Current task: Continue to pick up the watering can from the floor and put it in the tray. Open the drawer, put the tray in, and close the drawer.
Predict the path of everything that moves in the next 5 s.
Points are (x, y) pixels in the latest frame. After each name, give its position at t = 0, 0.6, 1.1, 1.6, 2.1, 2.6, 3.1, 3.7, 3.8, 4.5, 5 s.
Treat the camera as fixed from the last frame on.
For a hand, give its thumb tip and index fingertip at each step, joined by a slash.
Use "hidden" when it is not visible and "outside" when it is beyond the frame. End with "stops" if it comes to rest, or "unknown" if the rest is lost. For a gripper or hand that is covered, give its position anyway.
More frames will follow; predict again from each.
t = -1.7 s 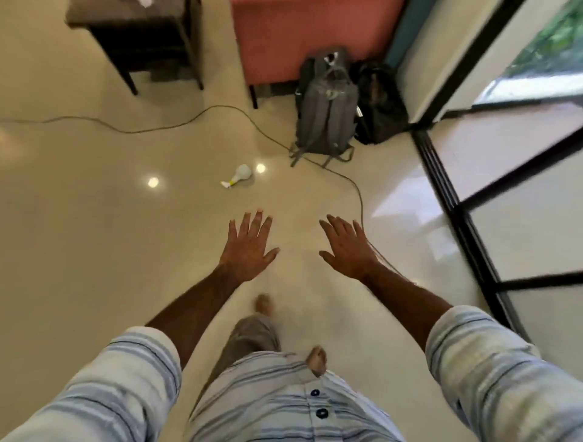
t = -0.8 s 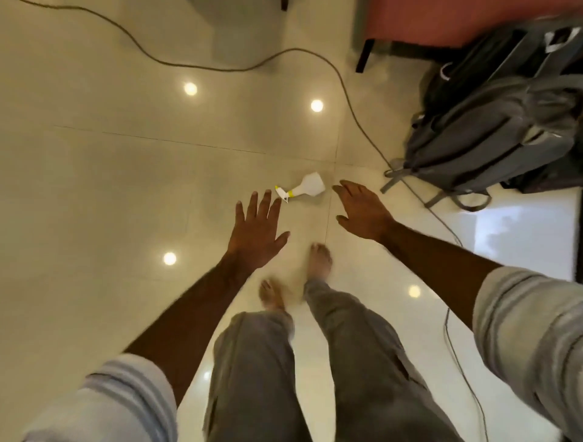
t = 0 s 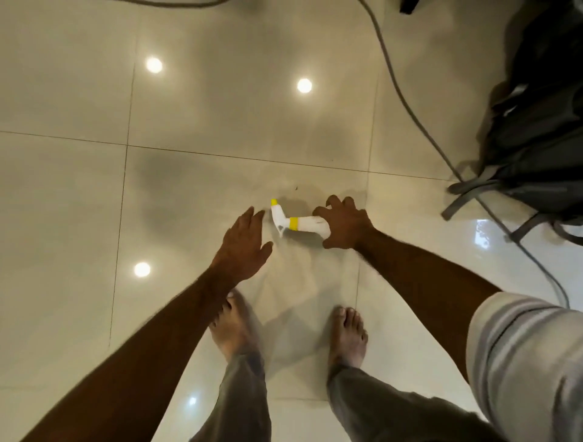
white spray bottle with yellow nozzle: (315, 225) hidden hidden hidden hidden hidden hidden outside outside outside outside

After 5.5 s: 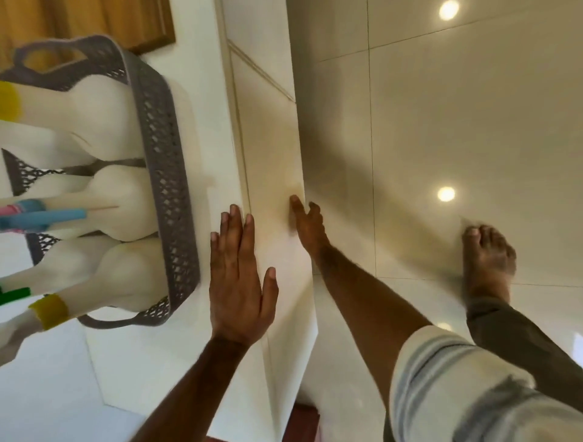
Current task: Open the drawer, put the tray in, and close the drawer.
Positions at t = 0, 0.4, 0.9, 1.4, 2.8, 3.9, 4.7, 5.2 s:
white spray bottle with yellow nozzle: (96, 117) (96, 117) (96, 117) (96, 117) (96, 117) (118, 113) (257, 170) (440, 215)
gray perforated tray of spray bottles: (105, 182) (105, 182) (105, 182) (105, 182) (105, 182) (99, 197) (210, 266) (375, 297)
white drawer: (278, 246) (280, 234) (305, 262) (335, 256) (431, 263) (495, 253) stops
left hand: (267, 259)/(245, 215) (270, 260)/(245, 215) (277, 259)/(250, 214) (305, 272)/(258, 222) (557, 413)/(506, 358) (93, 321)/(96, 324) (194, 428)/(167, 408) outside/(332, 430)
right hand: (290, 197)/(305, 207) (478, 260)/(486, 244) (280, 249)/(277, 190) (348, 261)/(343, 185) (570, 279)/(534, 218) (7, 63)/(12, 75) (108, 75)/(113, 101) (339, 136)/(307, 153)

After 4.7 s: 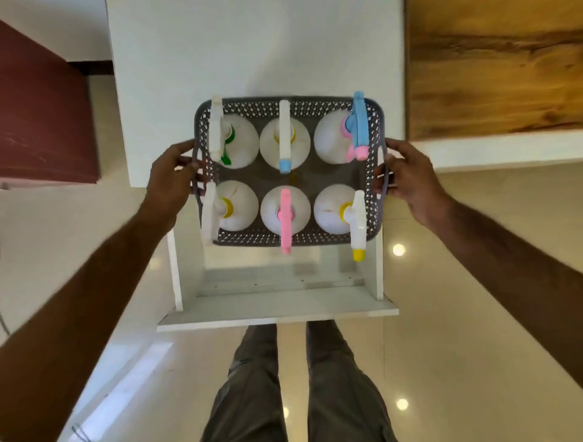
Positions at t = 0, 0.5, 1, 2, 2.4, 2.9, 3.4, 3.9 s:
white spray bottle with yellow nozzle: (339, 210) (311, 277) (305, 256) (303, 258) (303, 258) (303, 258) (303, 258) hidden
gray perforated tray of spray bottles: (289, 173) (266, 252) (273, 237) (273, 240) (273, 240) (273, 240) (273, 240) hidden
white drawer: (278, 278) (278, 278) (278, 278) (278, 278) (276, 314) (274, 280) (267, 224) (264, 190)
left hand: (193, 163)/(197, 140) (188, 253)/(186, 232) (218, 234)/(216, 222) (239, 308)/(225, 278) (265, 335)/(252, 302) (261, 296)/(247, 266) (246, 223)/(235, 189) (235, 183)/(228, 150)
right hand: (388, 156)/(379, 143) (348, 240)/(340, 221) (329, 237)/(329, 217) (317, 290)/(324, 270) (285, 333)/(299, 299) (283, 295)/(296, 261) (296, 220)/(296, 180) (295, 180)/(303, 142)

